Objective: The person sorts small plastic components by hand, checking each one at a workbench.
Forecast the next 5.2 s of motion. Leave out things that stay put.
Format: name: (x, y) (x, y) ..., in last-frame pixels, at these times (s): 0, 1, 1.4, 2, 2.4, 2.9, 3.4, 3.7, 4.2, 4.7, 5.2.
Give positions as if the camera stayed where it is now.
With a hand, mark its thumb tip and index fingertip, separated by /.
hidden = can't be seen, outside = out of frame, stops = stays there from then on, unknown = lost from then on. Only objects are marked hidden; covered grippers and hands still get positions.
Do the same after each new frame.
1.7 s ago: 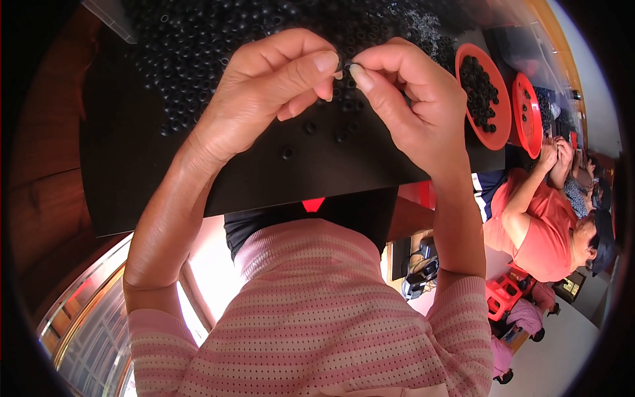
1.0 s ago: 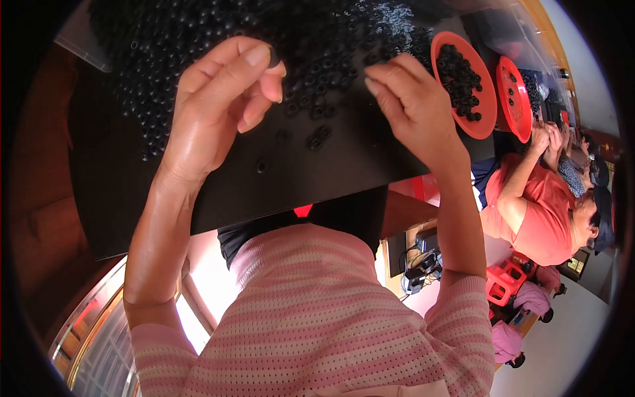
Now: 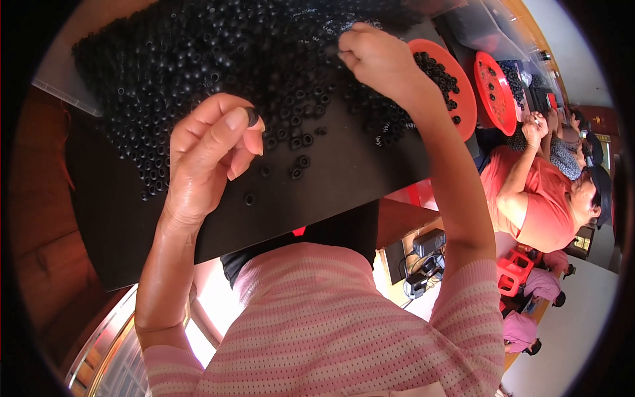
black plastic cap: (251, 116) (250, 109) (246, 115) (246, 104) (235, 95) (237, 93) (251, 95) (247, 122) (253, 166) (264, 174) (266, 186)
small metal spring: hidden hidden hidden hidden (286, 74) (298, 84) (318, 109) (318, 109) hidden hidden hidden
small metal spring: hidden hidden hidden hidden hidden hidden hidden hidden (315, 110) (297, 159) (265, 183)
left hand: (237, 107)/(256, 120) (236, 100)/(254, 116) (232, 106)/(252, 119) (230, 96)/(250, 111) (219, 89)/(243, 106) (219, 86)/(243, 101) (237, 88)/(258, 100) (233, 117)/(257, 125) (235, 162)/(258, 165) (243, 172)/(273, 175) (242, 180)/(273, 187)
right hand: (350, 53)/(350, 50) (371, 41)/(361, 39) (356, 41)/(349, 39) (348, 39)/(345, 36) (289, 79)/(288, 74) (301, 87)/(302, 86) (361, 101)/(360, 88) (358, 125)/(355, 112) (319, 110)/(319, 102) (300, 151)/(292, 145) (277, 184)/(265, 172)

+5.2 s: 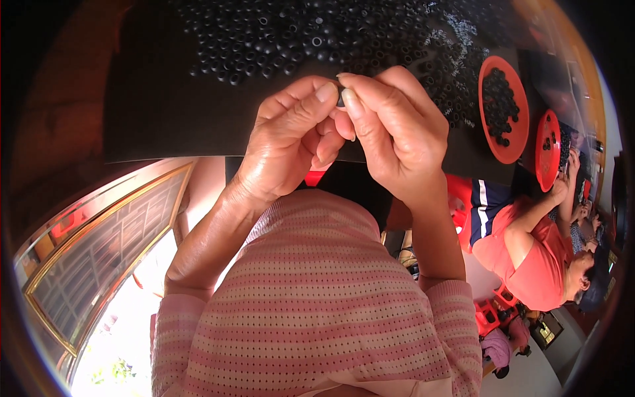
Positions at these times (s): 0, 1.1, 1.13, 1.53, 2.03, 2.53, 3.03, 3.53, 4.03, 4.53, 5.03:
black plastic cap: (339, 96) (338, 96) (339, 96) (354, 101) (361, 111) (374, 118) (381, 118) (379, 125) (383, 130) (386, 128) (382, 124)
small metal spring: (342, 91) (341, 94) (342, 94) (356, 101) hidden hidden hidden hidden hidden hidden hidden
small black plastic insert: hidden (406, 82) (407, 83) (387, 99) (376, 109) (388, 118) (388, 118) (385, 129) (389, 133) (391, 133) (386, 128)
left hand: (320, 80)/(344, 101) (323, 82)/(345, 100) (323, 83)/(345, 101) (342, 88)/(359, 108) (349, 94)/(363, 115) (365, 99)/(376, 126) (372, 97)/(377, 131) (369, 105)/(377, 131) (378, 110)/(385, 131) (383, 105)/(379, 143) (378, 103)/(373, 141)
right hand: (351, 99)/(349, 80) (407, 89)/(410, 81) (409, 89)/(412, 82) (395, 105)/(393, 93) (386, 113)/(386, 103) (392, 123)/(393, 112) (394, 122)/(401, 116) (386, 135)/(395, 124) (387, 141)/(400, 129) (392, 139)/(404, 126) (390, 136)/(398, 126)

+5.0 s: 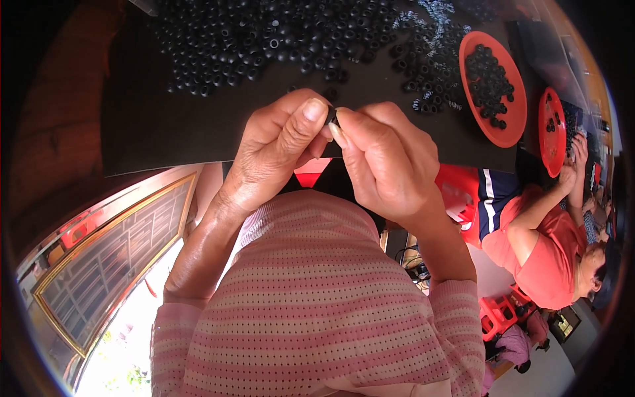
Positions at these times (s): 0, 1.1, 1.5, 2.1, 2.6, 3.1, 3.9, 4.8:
black plastic cap: (330, 115) (351, 200) (480, 91) hidden hidden hidden hidden hidden
left hand: (316, 94)/(328, 134) (350, 179)/(350, 198) (362, 118)/(340, 165) (332, 123)/(311, 157) (331, 124)/(309, 154) (332, 123)/(311, 155) (332, 127)/(311, 154) (305, 77)/(333, 93)
right hand: (344, 126)/(345, 114) (348, 196)/(376, 184) (472, 100)/(483, 88) (457, 16)/(452, 7) (429, 24)/(425, 8) (420, 24)/(409, 10) (433, 22)/(422, 11) (357, 71)/(357, 47)

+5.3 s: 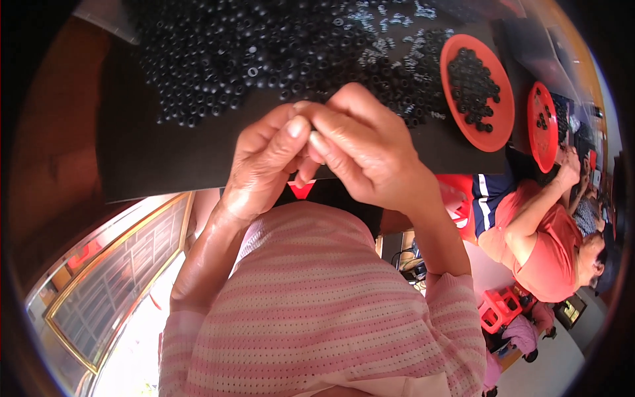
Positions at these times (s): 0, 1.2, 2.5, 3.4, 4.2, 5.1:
black plastic cap: (312, 127) (303, 145) (303, 143) (299, 134) (287, 131) (247, 178)
small metal spring: hidden hidden hidden (349, 54) (286, 133) (248, 176)
left hand: (297, 116)/(327, 126) (295, 137)/(301, 152) (296, 137)/(302, 145) (286, 125)/(302, 138) (269, 118)/(296, 130) (238, 176)/(254, 178)
right hand: (317, 140)/(302, 113) (445, 20)/(432, 10) (415, 15)/(411, 11) (350, 59)/(346, 51) (296, 134)/(283, 122) (295, 127)/(276, 114)

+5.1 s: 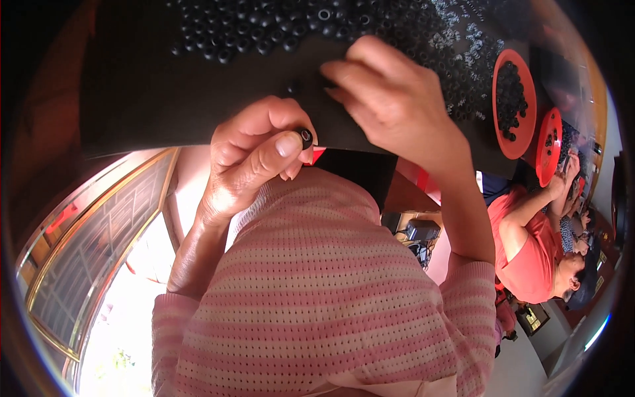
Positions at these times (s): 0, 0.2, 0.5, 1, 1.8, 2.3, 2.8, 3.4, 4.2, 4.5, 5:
black plastic cap: (303, 138) (332, 134) hidden hidden (344, 110) (361, 120) (374, 127) (396, 131) (421, 157) (433, 172) (378, 181)
small black plastic insert: hidden hidden hidden hidden (363, 106) (377, 119) (385, 128) (404, 135) (426, 163) (439, 175) (383, 188)
left hand: (296, 134)/(309, 139) (325, 128)/(331, 136) (362, 118)/(357, 125) (344, 108)/(343, 119) (334, 95)/(350, 108) (351, 107)/(364, 120) (370, 112)/(377, 126) (399, 115)/(387, 131) (422, 125)/(399, 167) (436, 142)/(406, 173) (388, 181)/(347, 183)
right hand: (349, 89)/(336, 69) (349, 39)/(342, 23) (363, 20)/(353, 7) outside (375, 114)/(373, 99) (382, 125)/(380, 107) (392, 127)/(397, 120) (404, 141)/(414, 127) (410, 178)/(427, 141) (421, 184)/(443, 157) (396, 193)/(406, 173)

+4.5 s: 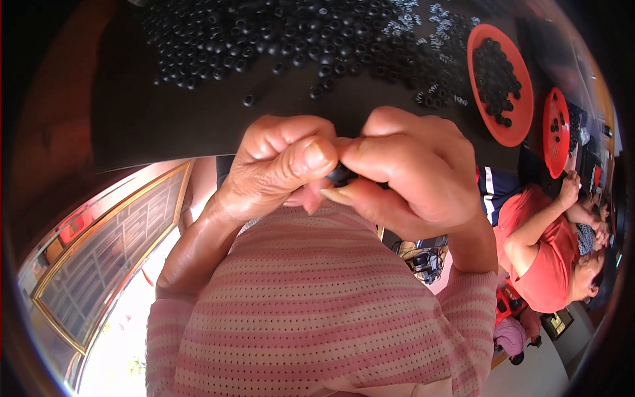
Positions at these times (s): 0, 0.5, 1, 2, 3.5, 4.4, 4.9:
black plastic cap: (339, 175) (268, 190) (310, 117) (316, 141) hidden hidden hidden
small black plastic insert: (348, 177) (276, 197) (319, 124) (323, 148) hidden hidden hidden
black plastic cap: hidden hidden hidden hidden hidden outside (318, 29)
left hand: (319, 139)/(322, 178) (241, 190)/(258, 194) (291, 94)/(304, 144) (296, 104)/(305, 155) (299, 136)/(279, 161) (294, 131)/(281, 161) (270, 65)/(294, 80)
right hand: (331, 189)/(341, 154) (306, 201)/(296, 179) (331, 149)/(333, 122) (314, 165)/(316, 125) (490, 65)/(494, 62) (337, 1)/outside (320, 43)/(327, 23)

